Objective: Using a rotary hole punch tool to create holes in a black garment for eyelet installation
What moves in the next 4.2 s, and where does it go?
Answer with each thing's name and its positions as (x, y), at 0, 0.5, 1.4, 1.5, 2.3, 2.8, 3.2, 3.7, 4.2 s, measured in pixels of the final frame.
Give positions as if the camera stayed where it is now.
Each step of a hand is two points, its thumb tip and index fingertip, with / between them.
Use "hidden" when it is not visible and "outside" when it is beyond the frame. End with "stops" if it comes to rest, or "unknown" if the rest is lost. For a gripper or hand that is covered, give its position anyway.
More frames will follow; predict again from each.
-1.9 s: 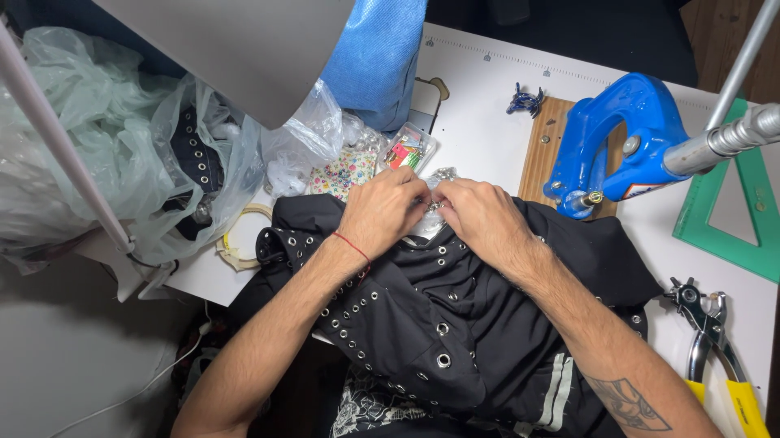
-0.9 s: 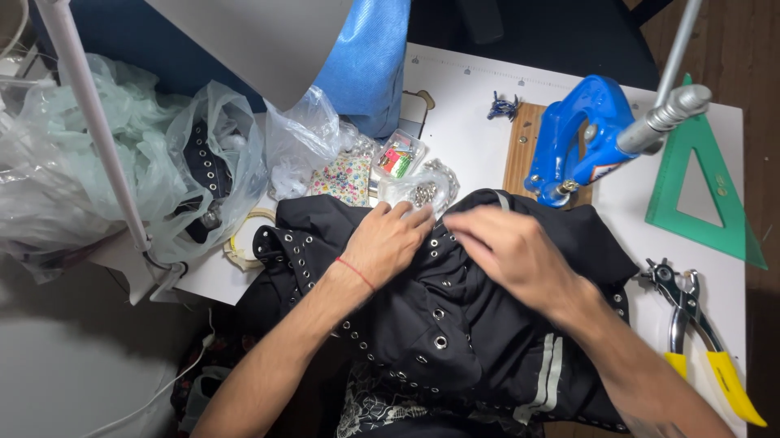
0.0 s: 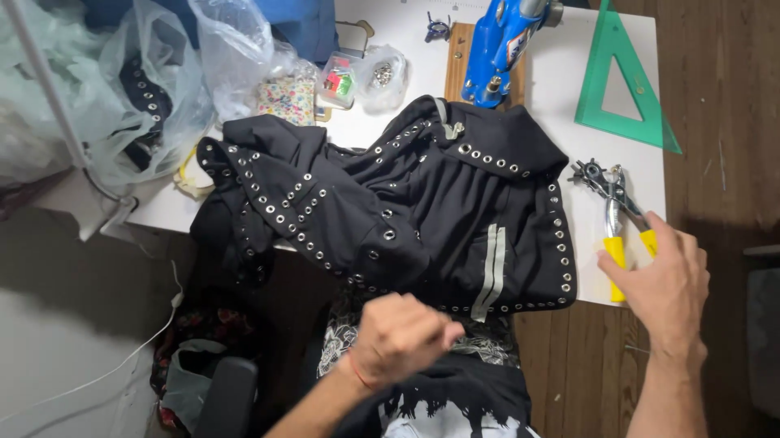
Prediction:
yellow-handled rotary hole punch: (618, 203) (693, 344) (514, 375) (511, 370) (502, 352) (503, 353) (495, 358) (495, 369) (498, 362)
left hand: (458, 316)/(438, 328) (453, 302)/(450, 306) (495, 309)/(475, 278) (499, 306)/(481, 283) (491, 299)/(479, 289) (493, 302)/(483, 302) (487, 304)/(474, 289) (491, 309)/(481, 295) (494, 315)/(483, 295)
right hand: (600, 254)/(651, 212) (645, 406)/(631, 321) (499, 405)/(498, 361) (498, 402)/(494, 357) (489, 379)/(482, 342) (490, 380)/(481, 344) (484, 396)/(491, 336) (474, 400)/(481, 347) (476, 392)/(473, 360)

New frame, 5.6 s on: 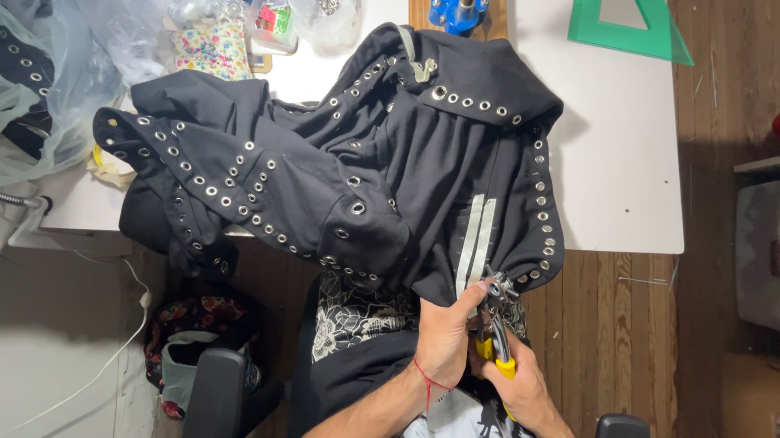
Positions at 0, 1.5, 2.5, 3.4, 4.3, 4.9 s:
yellow-handled rotary hole punch: (496, 326) (501, 314) (513, 324) (496, 318) stops
left hand: (484, 284)/(472, 265) (528, 372)/(502, 326) (467, 297)/(472, 280) (472, 268)/(467, 259) (468, 275)/(467, 271) (470, 271)/(473, 274)
right hand: (486, 363)/(482, 353) (476, 333)/(481, 339) (483, 362)/(477, 334) (483, 368)/(472, 321) (477, 357)/(477, 304) (477, 356)/(471, 307)

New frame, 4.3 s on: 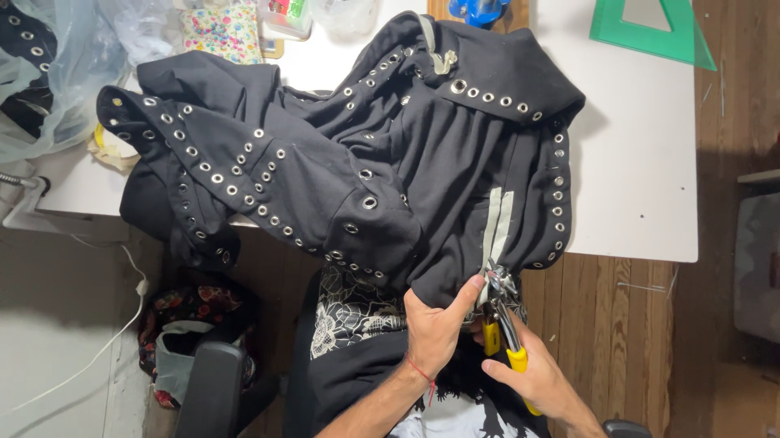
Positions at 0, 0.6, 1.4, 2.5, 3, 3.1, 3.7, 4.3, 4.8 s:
yellow-handled rotary hole punch: (502, 319) (501, 320) (495, 323) (496, 320) (493, 311) (492, 310) (498, 305) (523, 341) (525, 345)
left hand: (480, 278)/(478, 274) (482, 274)/(484, 277) (479, 278)/(475, 271) (477, 278)/(476, 275) (525, 363)/(499, 331) (526, 352)/(497, 323) (519, 341)/(493, 341) (469, 280)/(471, 286) (462, 276)/(470, 271)
right hand: (482, 361)/(483, 306) (483, 360)/(477, 310) (481, 359)/(470, 327) (478, 343)/(483, 341) (478, 335)/(483, 335) (477, 332)/(482, 332) (478, 329)/(480, 314) (527, 395)/(514, 340) (534, 384)/(524, 341)

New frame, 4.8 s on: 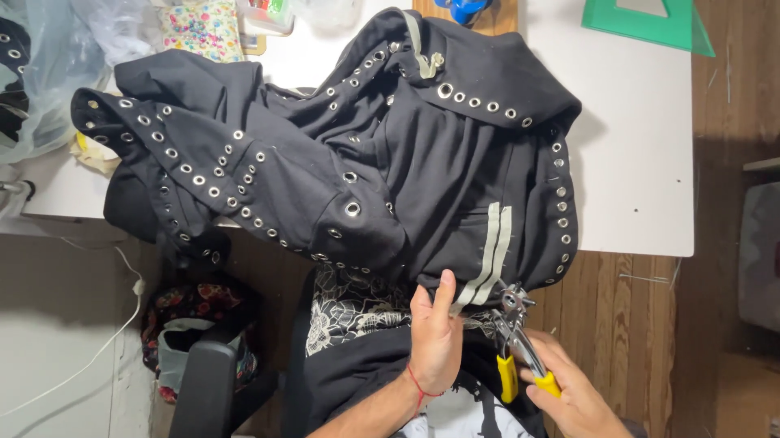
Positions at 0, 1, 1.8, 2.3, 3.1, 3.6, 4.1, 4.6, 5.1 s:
yellow-handled rotary hole punch: (516, 342) (674, 300) (625, 160) stops
left hand: (450, 274)/(458, 268) (478, 303)/(477, 293) (463, 291)/(468, 272) (460, 287)/(465, 281) (488, 306)/(481, 278) (487, 293)/(483, 265) (484, 291)/(483, 276) stops
right hand: (525, 381)/(517, 338) (660, 341)/(674, 329) (481, 274)/(491, 267) (480, 270)/(483, 281) (657, 263)/(645, 260) (504, 291)/(511, 287) (502, 284)/(504, 295) (497, 283)/(501, 292) (518, 273)/(522, 285)

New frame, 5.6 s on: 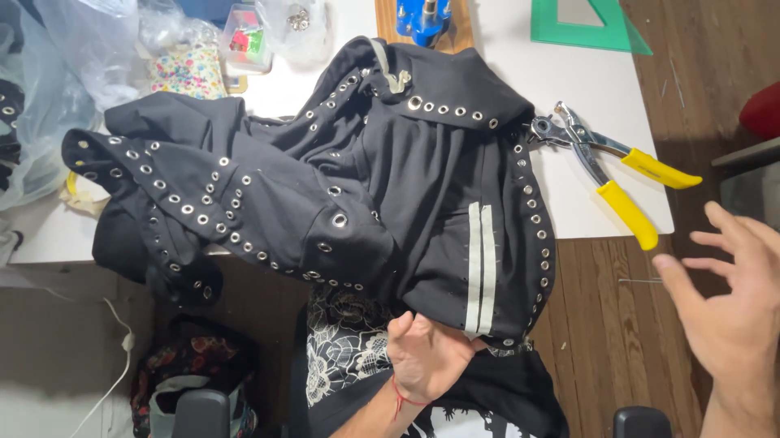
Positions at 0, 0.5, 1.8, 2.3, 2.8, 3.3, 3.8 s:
left hand: (411, 310)/(458, 287) (442, 304)/(472, 302) (439, 289)/(433, 263) (439, 304)/(444, 275) (434, 298)/(426, 265) (450, 285)/(460, 280) (475, 279)/(460, 249)
right hand: (662, 255)/(701, 209) (564, 294)/(503, 276) (546, 292)/(528, 280) (558, 287)/(542, 267) (548, 285)/(531, 278) (532, 298)/(543, 310) (617, 221)/(665, 152)

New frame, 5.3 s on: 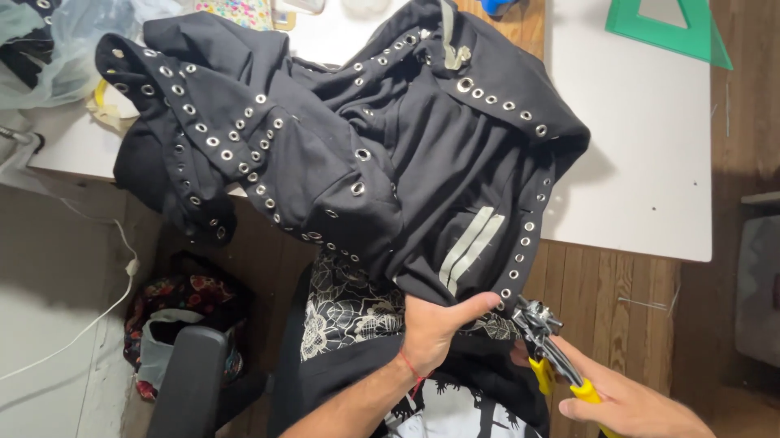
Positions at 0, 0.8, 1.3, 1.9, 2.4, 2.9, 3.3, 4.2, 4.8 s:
yellow-handled rotary hole punch: (551, 353) (529, 338) (524, 337) (519, 327) (518, 326) (516, 322) (516, 320) (518, 324) (506, 325)
left hand: (497, 293)/(474, 240) (497, 282)/(487, 245) (493, 287)/(475, 258) (491, 287)/(465, 244) (486, 288)/(474, 265) (476, 281)/(462, 251) (474, 289)/(455, 252) (487, 308)/(480, 284) (474, 287)/(464, 257)
right hand: (553, 397)/(539, 334) (538, 383)/(517, 340) (530, 380)/(511, 323) (533, 374)/(512, 315) (534, 369)/(508, 310) (530, 359)/(503, 303) (517, 355)/(496, 304) (516, 362)/(515, 311) (501, 358)/(485, 297)

